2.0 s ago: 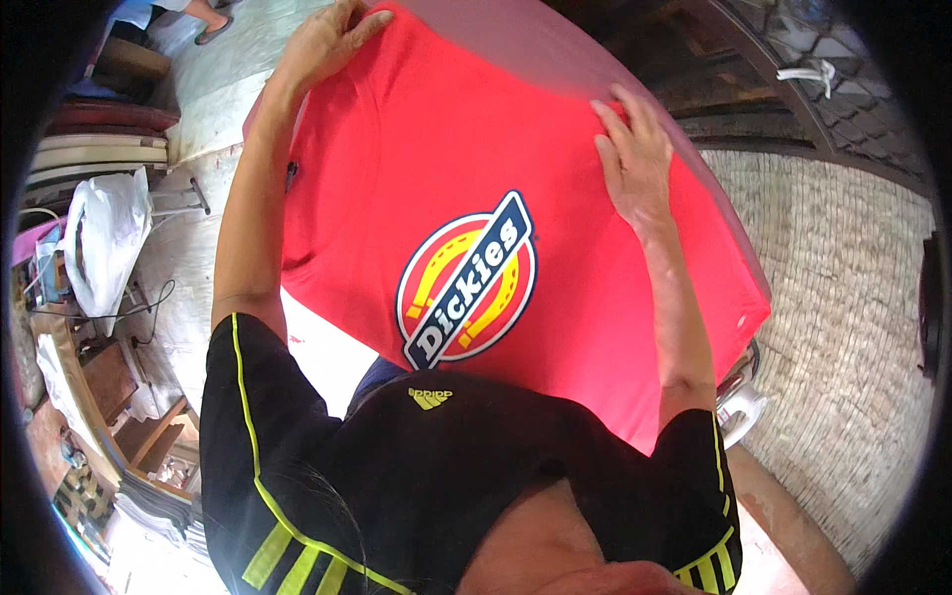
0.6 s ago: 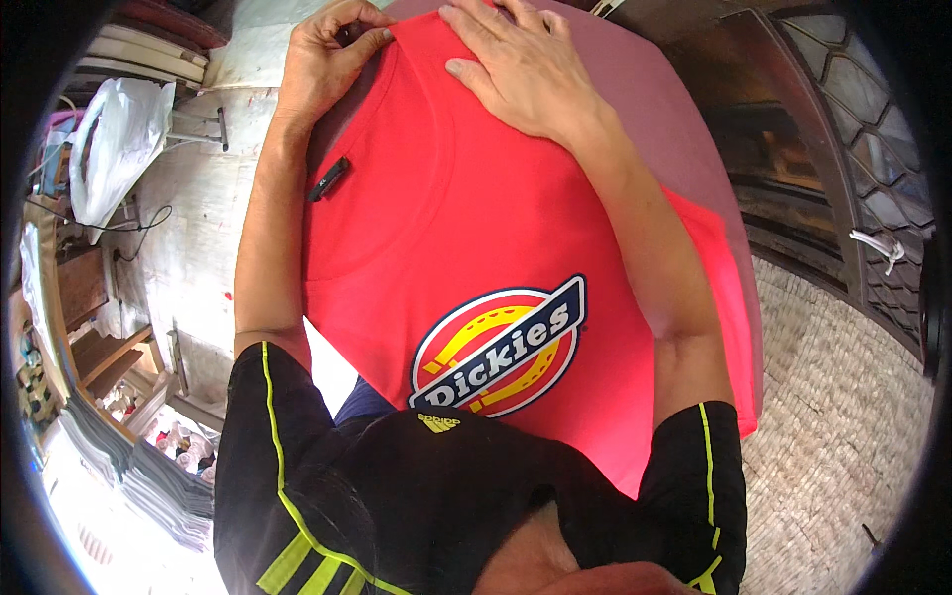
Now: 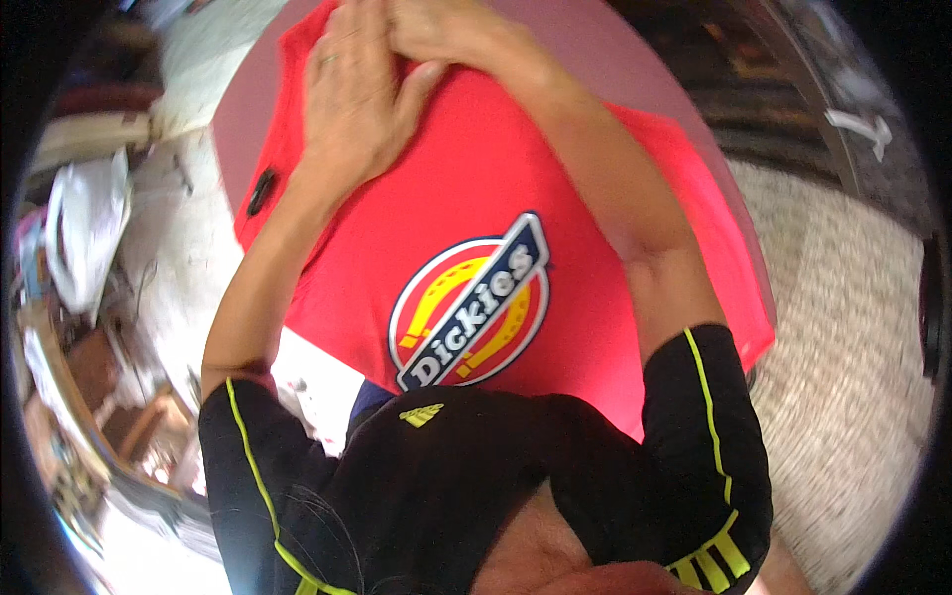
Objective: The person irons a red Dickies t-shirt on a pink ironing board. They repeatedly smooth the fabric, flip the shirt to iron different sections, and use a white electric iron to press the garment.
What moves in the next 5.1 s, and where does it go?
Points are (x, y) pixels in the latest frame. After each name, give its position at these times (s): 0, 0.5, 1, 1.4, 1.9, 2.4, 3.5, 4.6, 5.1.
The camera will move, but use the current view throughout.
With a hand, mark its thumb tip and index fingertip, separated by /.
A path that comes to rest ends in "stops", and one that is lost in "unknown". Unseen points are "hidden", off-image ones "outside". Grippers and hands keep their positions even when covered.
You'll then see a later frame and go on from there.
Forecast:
red Dickies t-shirt: (573, 312) (546, 290) stops
white electric iron: (727, 436) (727, 436) (727, 436) (727, 436) (727, 436) (709, 428) (746, 362) stops
left hand: (436, 66)/outside (459, 84)/(434, 10) (639, 218)/(690, 182) (648, 225)/(693, 188) (701, 312)/(737, 293) (696, 315)/(735, 286) (703, 325)/(739, 285) unknown
right hand: (346, 22)/outside (641, 186)/(666, 154) (690, 313)/(725, 298) (749, 299)/(767, 304) (676, 374)/(708, 372) (725, 421)/(728, 416) (787, 341)/(781, 343) (773, 353)/(768, 355) (781, 350)/(766, 358)

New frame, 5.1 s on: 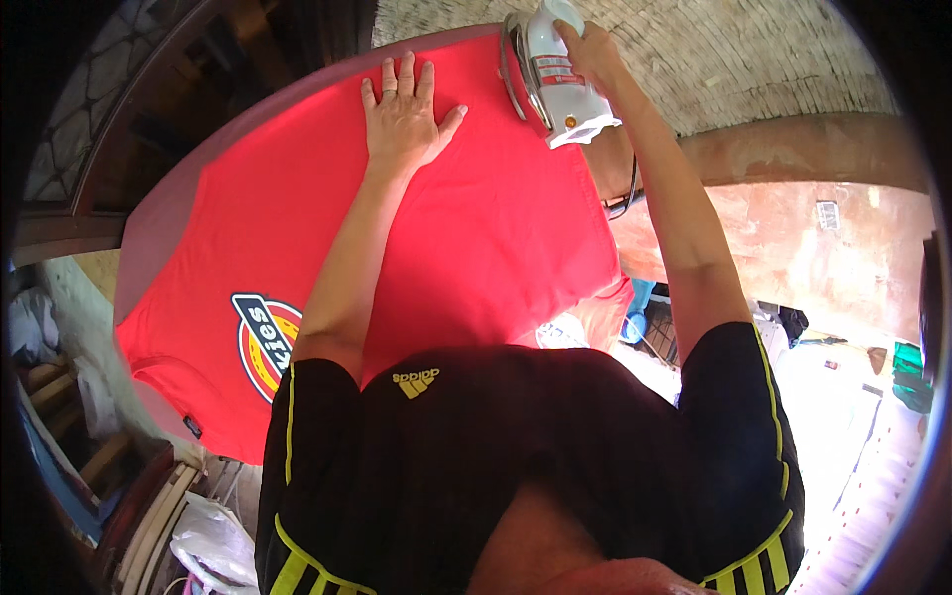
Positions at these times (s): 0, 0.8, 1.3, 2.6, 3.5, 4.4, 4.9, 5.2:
white electric iron: (553, 77) (511, 120) (464, 89) (498, 152) (493, 148) stops
left hand: (461, 107)/(427, 62) (382, 96)/(348, 65) (389, 161)/(338, 134) unknown
right hand: (559, 25)/(575, 45) (504, 70)/(513, 60) (441, 48)/(454, 37) (485, 116)/(499, 96) (477, 112)/(498, 76) (473, 106)/(492, 75) (475, 110)/(495, 79) (477, 108)/(494, 86)

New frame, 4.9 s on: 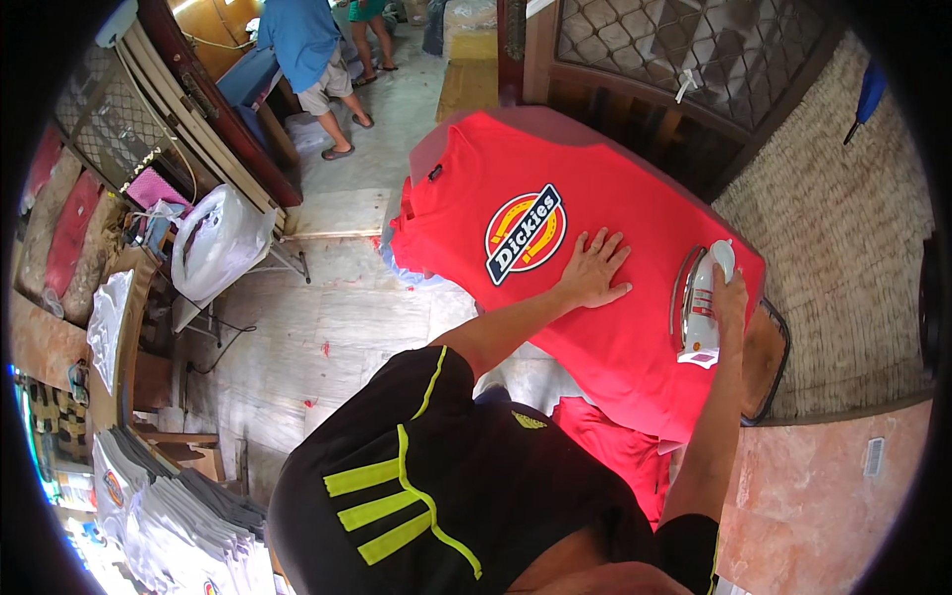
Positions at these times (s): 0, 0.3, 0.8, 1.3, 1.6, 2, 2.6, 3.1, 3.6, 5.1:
white electric iron: (701, 302) (700, 302) (703, 308) (706, 305) (706, 306) (708, 308) (707, 306) (709, 308) (708, 303) (690, 258)
right hand: (715, 263)/(733, 270) (717, 263)/(730, 271) (721, 271)/(731, 279) (724, 271)/(734, 281) (725, 272)/(735, 283) (726, 273)/(736, 284) (726, 272)/(736, 282) (727, 273)/(739, 282) (726, 268)/(738, 275) (695, 223)/(706, 233)

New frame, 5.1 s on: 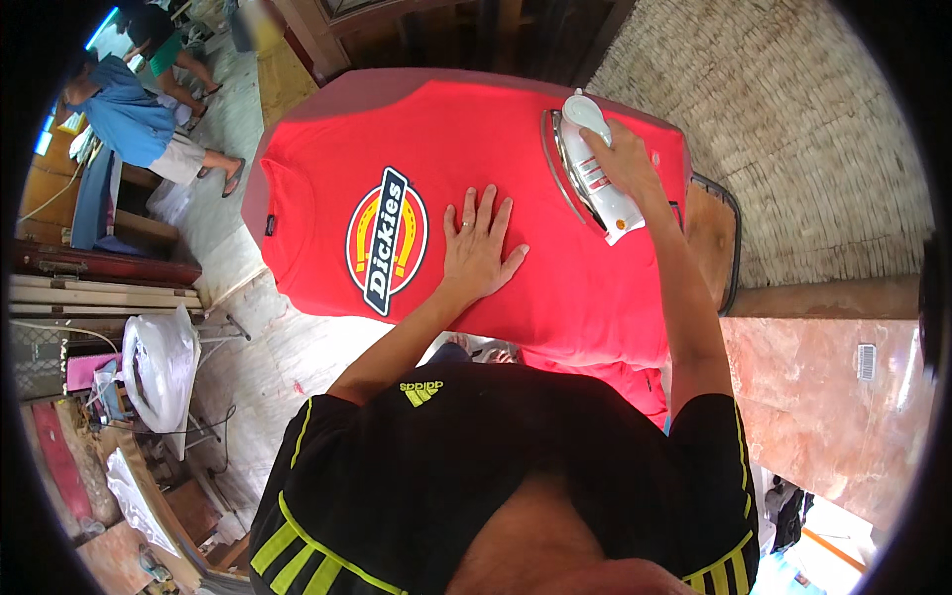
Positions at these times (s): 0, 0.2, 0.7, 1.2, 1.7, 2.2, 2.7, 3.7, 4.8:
white electric iron: (591, 170) (577, 133) (536, 144) (497, 99) (492, 100) (527, 119) (563, 130) (543, 183) (507, 226)
left hand: (524, 248)/(506, 199) (525, 237)/(509, 189) (453, 106)/(445, 79) (446, 113)/(439, 83) (437, 102)/(437, 85) (459, 100)/(452, 84) (503, 127)/(487, 93) (531, 350)/(553, 314) (415, 221)/(396, 189)
right hand: (582, 130)/(601, 131) (566, 92)/(585, 97) (528, 115)/(546, 117) (480, 68)/(498, 64) (478, 68)/(500, 69) (514, 83)/(534, 81) (555, 85)/(578, 91) (543, 167)/(550, 148) (496, 217)/(510, 195)

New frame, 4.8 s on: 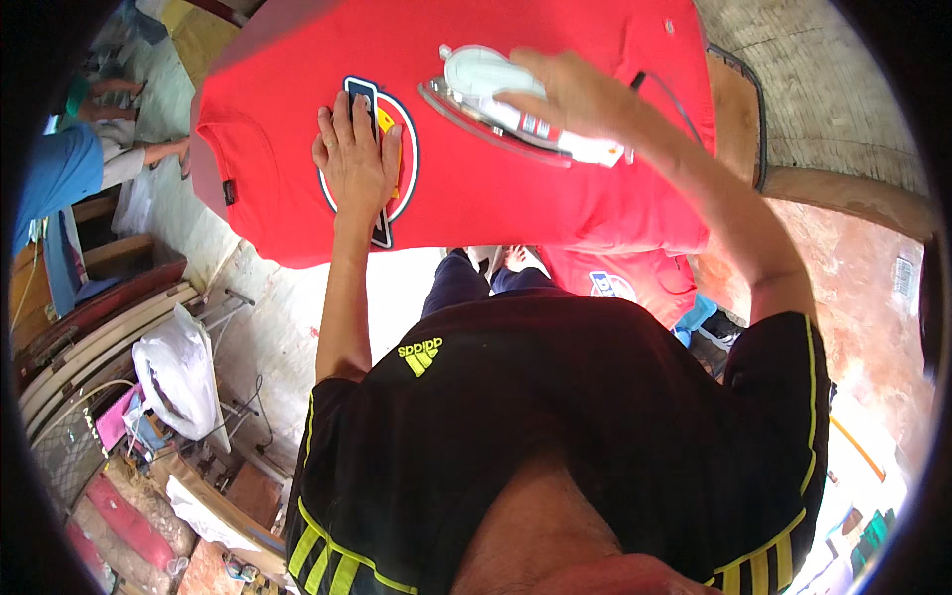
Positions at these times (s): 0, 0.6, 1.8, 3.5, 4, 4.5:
white electric iron: (513, 110) (631, 44) (676, 97) (661, 178) (638, 140) (565, 178)
left hand: (396, 127)/(363, 99) (531, 107)/(517, 54) (614, 25)/outside (583, 194)/(583, 112) (514, 241)/(531, 220) (388, 198)/(385, 196)
right hand: (499, 102)/(509, 74) (626, 2)/(640, 3) (688, 83)/(699, 78) (675, 168)/(683, 142) (636, 134)/(646, 108) (562, 178)/(573, 153)

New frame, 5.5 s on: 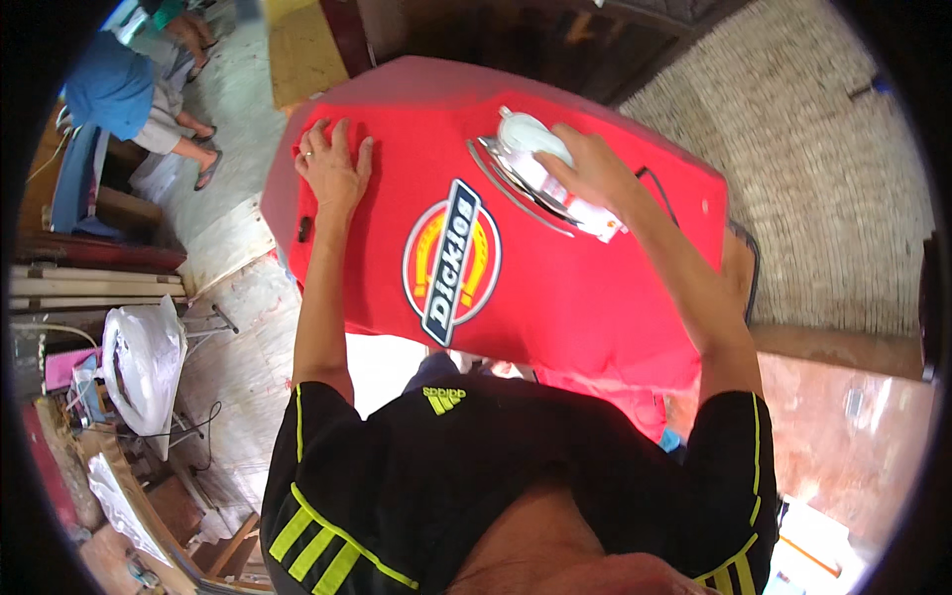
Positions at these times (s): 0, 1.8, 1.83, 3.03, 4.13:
white electric iron: (538, 176) (483, 106) (496, 101) (406, 110) (377, 93)
left hand: (375, 145)/(352, 127) (330, 108)/(324, 106) (329, 109)/(324, 106) (318, 140)/(311, 137) (317, 141)/(314, 139)
right hand: (550, 163)/(561, 149) (477, 90)/(483, 73) (492, 87)/(498, 71) (381, 92)/(393, 76) (348, 74)/(372, 59)

